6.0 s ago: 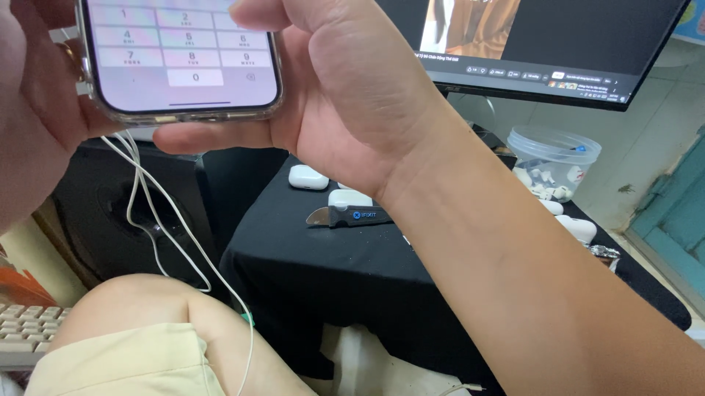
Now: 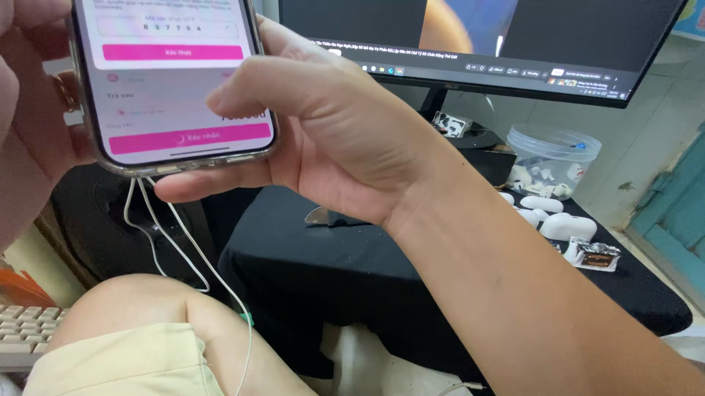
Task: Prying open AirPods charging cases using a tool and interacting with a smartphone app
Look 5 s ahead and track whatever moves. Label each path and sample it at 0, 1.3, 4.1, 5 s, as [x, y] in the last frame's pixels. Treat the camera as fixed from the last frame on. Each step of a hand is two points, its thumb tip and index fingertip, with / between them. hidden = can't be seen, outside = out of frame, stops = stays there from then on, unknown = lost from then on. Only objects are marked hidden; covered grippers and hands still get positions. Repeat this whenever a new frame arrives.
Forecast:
smartphone in clear case: [174, 75] [184, 87] [194, 69] [181, 76]
left hand: [35, 15]/[87, 7] [77, 34]/[130, 40] [33, 53]/[78, 30] outside
right hand: [210, 112]/[174, 43] [221, 100]/[183, 60] [232, 82]/[194, 26] [222, 67]/[180, 40]

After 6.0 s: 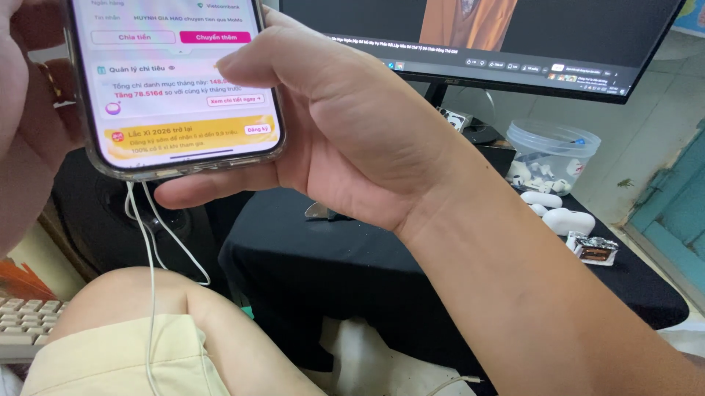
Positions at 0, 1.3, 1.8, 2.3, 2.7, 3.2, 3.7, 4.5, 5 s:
smartphone in clear case: [174, 79] [172, 76] [173, 73] [166, 74] [173, 75] [188, 66] [152, 96] [191, 76] [190, 72]
right hand: [224, 69]/[178, 42] [215, 90]/[176, 45] [193, 131]/[173, 35] [170, 103]/[156, 40] [171, 111]/[159, 38] [226, 83]/[200, 51] [196, 118]/[159, 49] [210, 111]/[193, 45] [221, 105]/[206, 50]

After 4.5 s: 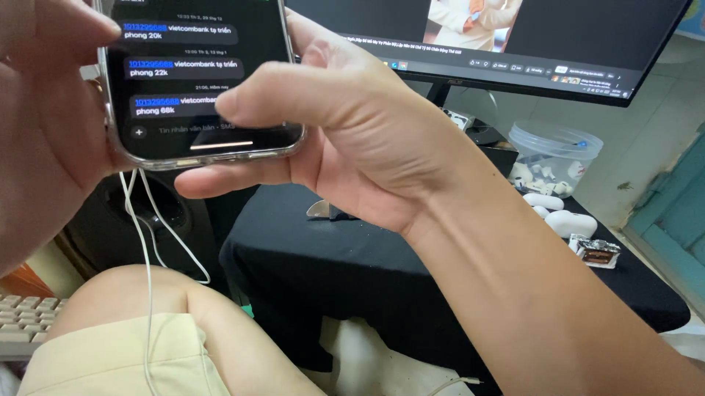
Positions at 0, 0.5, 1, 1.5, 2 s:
left hand: [66, 26]/[125, 31] [118, 64]/[162, 6] [144, 68]/[177, 12] [168, 54]/[170, 30] [150, 50]/[145, 44]
right hand: [220, 108]/[201, 42] [232, 103]/[215, 46] [225, 74]/[240, 75] [206, 57]/[222, 48] [225, 53]/[220, 72]

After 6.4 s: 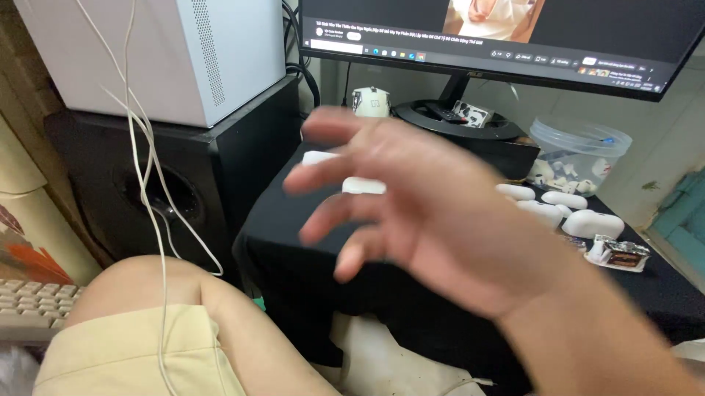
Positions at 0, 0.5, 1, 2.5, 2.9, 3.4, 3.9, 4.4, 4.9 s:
black iFixit pry tool: hidden [366, 206] [366, 206] [426, 159] [421, 177] [375, 141] [409, 148] [425, 152] [421, 158]
white AirPods case with exposed metal hinge: hidden [446, 221] [446, 221] [464, 195] [461, 205] [469, 209] [469, 211] [470, 209] [473, 214]

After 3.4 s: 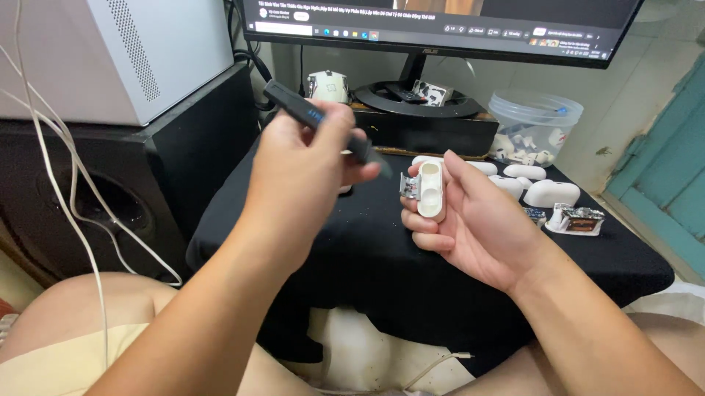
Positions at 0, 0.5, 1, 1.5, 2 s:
black iFixit pry tool: [325, 126] [360, 131] [376, 135] [372, 140] [416, 153]
white AirPods case with exposed metal hinge: [428, 189] [427, 191] [428, 189] [432, 194] [448, 194]
left hand: [347, 107]/[347, 118] [390, 138]/[388, 131] [407, 143]/[406, 131] [407, 149]/[408, 135] [432, 162]/[433, 149]
right hand: [444, 152]/[409, 173] [434, 159]/[406, 178] [441, 152]/[413, 164] [442, 153]/[411, 163] [461, 155]/[448, 189]

